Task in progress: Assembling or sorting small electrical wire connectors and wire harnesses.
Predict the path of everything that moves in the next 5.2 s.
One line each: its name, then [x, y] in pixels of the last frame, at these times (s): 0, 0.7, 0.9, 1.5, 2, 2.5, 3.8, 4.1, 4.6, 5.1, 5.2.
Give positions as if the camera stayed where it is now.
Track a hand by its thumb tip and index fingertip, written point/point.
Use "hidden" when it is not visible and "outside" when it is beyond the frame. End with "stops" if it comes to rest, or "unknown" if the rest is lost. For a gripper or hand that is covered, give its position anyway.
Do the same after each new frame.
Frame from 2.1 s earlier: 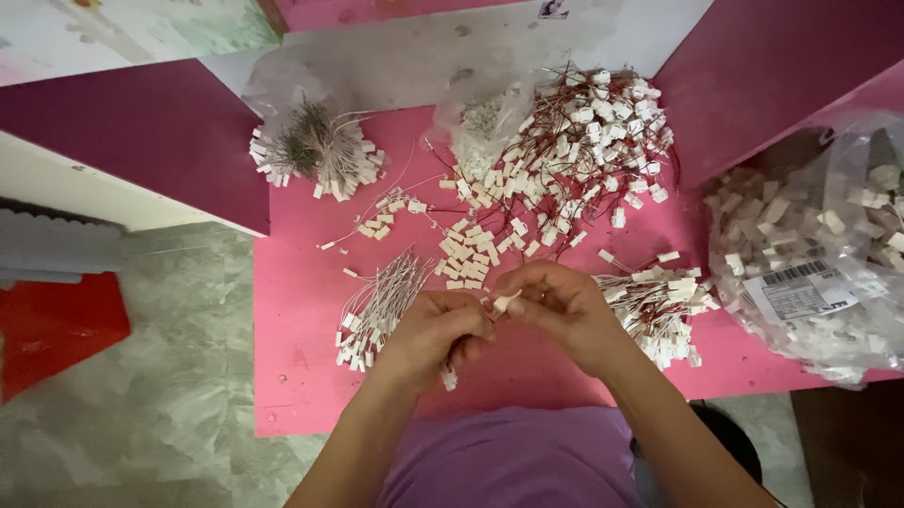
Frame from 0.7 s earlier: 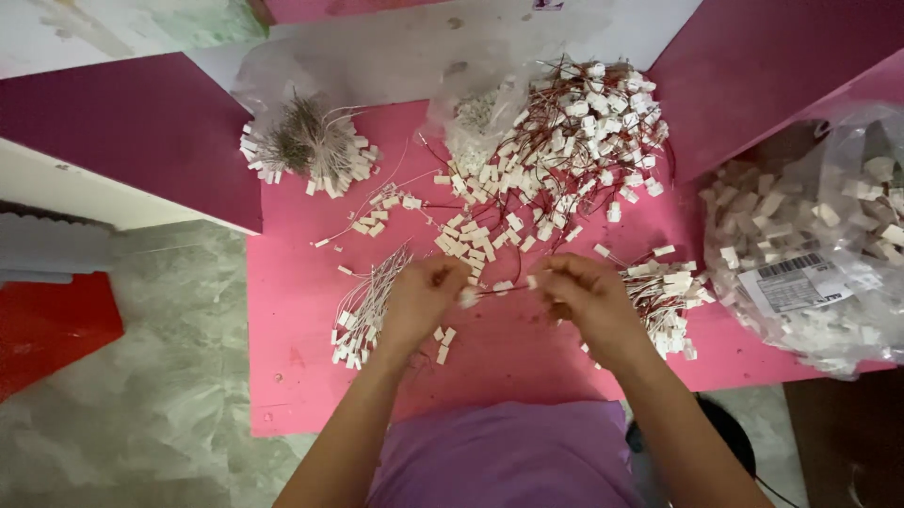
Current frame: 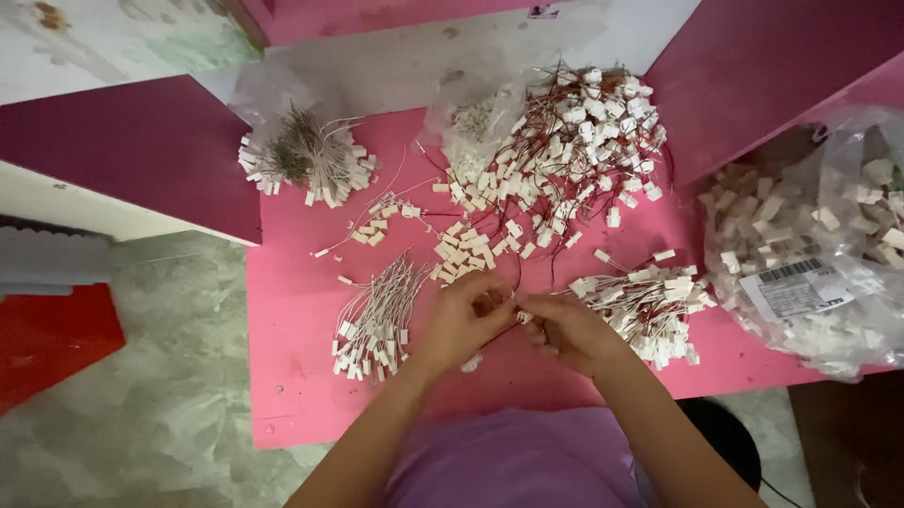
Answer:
red-black wire harness with white connectors: [506, 332] [519, 311] [519, 308] [516, 309] [507, 323] [500, 325] [493, 356] [490, 361] [454, 370] [477, 393] [480, 398]
white two-wire lead with plug: hidden hidden hidden hidden hidden hidden hidden hidden [450, 318] [433, 308] [434, 308]
left hand: [511, 305]/[508, 291] [510, 310]/[512, 294] [514, 317]/[508, 297] [509, 322]/[504, 303] [501, 339]/[500, 316] [491, 333]/[489, 317] [408, 332]/[396, 325] [403, 323]/[390, 318] [435, 322]/[445, 321] [421, 271]/[433, 273] [418, 268]/[430, 268]
right hand: [523, 298]/[522, 311] [533, 297]/[523, 301] [536, 291]/[524, 292] [528, 294]/[526, 299] [526, 309]/[528, 312] [509, 310]/[508, 316] [493, 310]/[490, 329] [487, 315]/[482, 329] [454, 326]/[452, 336] [455, 360]/[450, 363] [458, 363]/[452, 364]

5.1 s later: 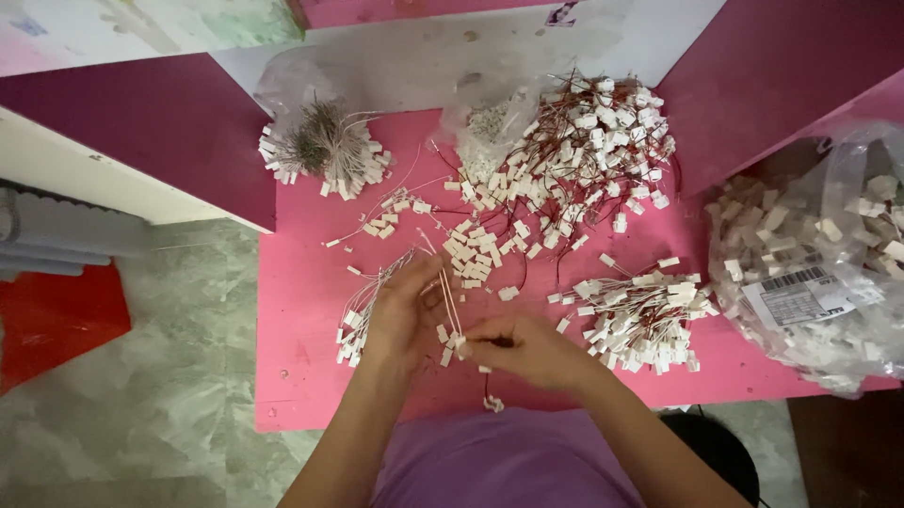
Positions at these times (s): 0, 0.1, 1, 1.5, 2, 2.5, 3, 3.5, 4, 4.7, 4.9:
red-black wire harness with white connectors: [487, 385] [489, 391] [523, 298] [526, 294] [515, 291] [524, 290] [524, 295] [511, 303] [510, 303] [558, 343] [562, 344]
white two-wire lead with plug: [448, 299] [450, 299] [497, 310] [499, 306] [473, 327] [498, 304] [499, 309] [483, 326] [503, 338] [525, 350] [529, 351]
left hand: [439, 262]/[450, 265] [437, 259]/[448, 260] [499, 307]/[497, 312] [502, 302]/[496, 306] [502, 293]/[497, 303] [492, 313]/[494, 317] [493, 311]/[489, 321] [498, 313]/[496, 323] [501, 305]/[501, 309] [477, 295]/[482, 289] [490, 299]/[498, 286]
right hand: [467, 351]/[461, 355] [470, 355]/[463, 356] [522, 278]/[517, 269] [526, 274]/[520, 270] [526, 271]/[510, 276] [535, 267]/[523, 272] [528, 272]/[519, 275] [508, 284]/[499, 287] [511, 284]/[502, 287] [577, 301]/[580, 329] [580, 306]/[575, 327]

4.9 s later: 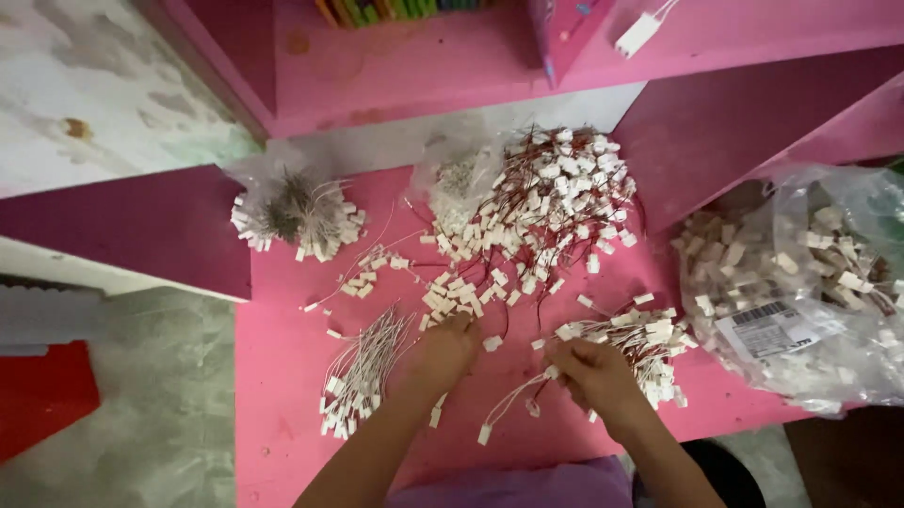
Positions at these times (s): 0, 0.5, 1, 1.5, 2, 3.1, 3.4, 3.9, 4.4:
red-black wire harness with white connectors: [541, 389] [527, 389] [533, 348] [540, 356] hidden hidden hidden hidden hidden
white two-wire lead with plug: [510, 399] [500, 412] [510, 365] hidden hidden hidden hidden hidden hidden
red-black wire with white connector: [504, 325] [504, 325] [504, 325] [504, 325] [504, 325] [513, 345] [520, 368] [517, 387] [519, 381]
left hand: [470, 348]/[476, 333] [525, 367]/[529, 351] [533, 362]/[526, 344] [544, 368]/[538, 352] [502, 387]/[492, 372] [507, 336]/[510, 337] [501, 326]/[506, 326] [524, 354]/[529, 352] [522, 371]/[527, 368]
right hand: [554, 349]/[552, 370] [538, 352]/[532, 369] [545, 323]/[542, 336] [539, 334]/[540, 347] [646, 316]/[661, 311] [531, 366]/[517, 374] [538, 406]/[520, 403] [547, 332]/[543, 340] [539, 353]/[529, 351]

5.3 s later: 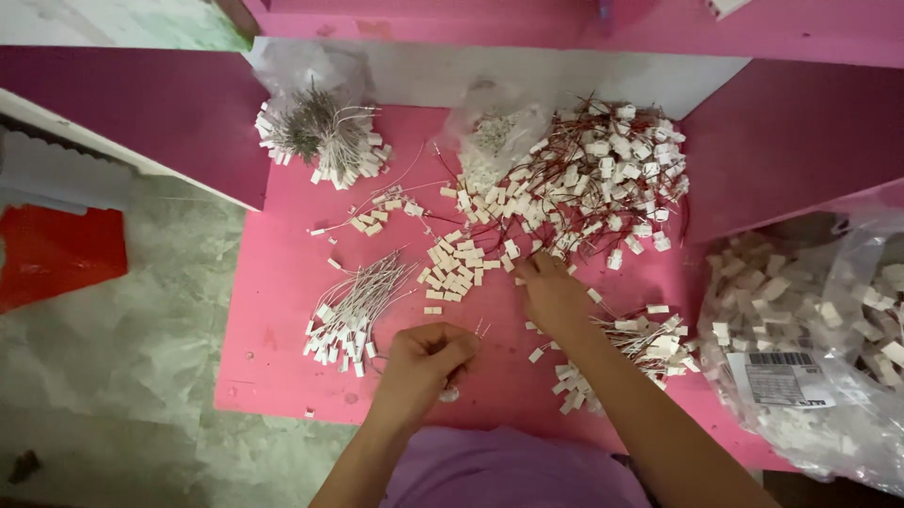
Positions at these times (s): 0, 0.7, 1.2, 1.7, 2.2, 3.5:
red-black wire with white connector: [460, 365] [474, 383] [464, 396] [462, 395] [500, 358] [495, 369]
small white connector housing: hidden [535, 323] [537, 344] [537, 348] [522, 347] [515, 356]
left hand: [471, 341]/[476, 352] [500, 353]/[501, 365] [493, 367]/[497, 376] [488, 366]/[494, 374] [492, 365]/[500, 367] [488, 370]/[487, 379]
right hand: [525, 291]/[517, 265] [547, 320]/[529, 307] [549, 346]/[530, 337] [549, 350]/[530, 342] [530, 342]/[526, 339] [523, 341]/[513, 332]

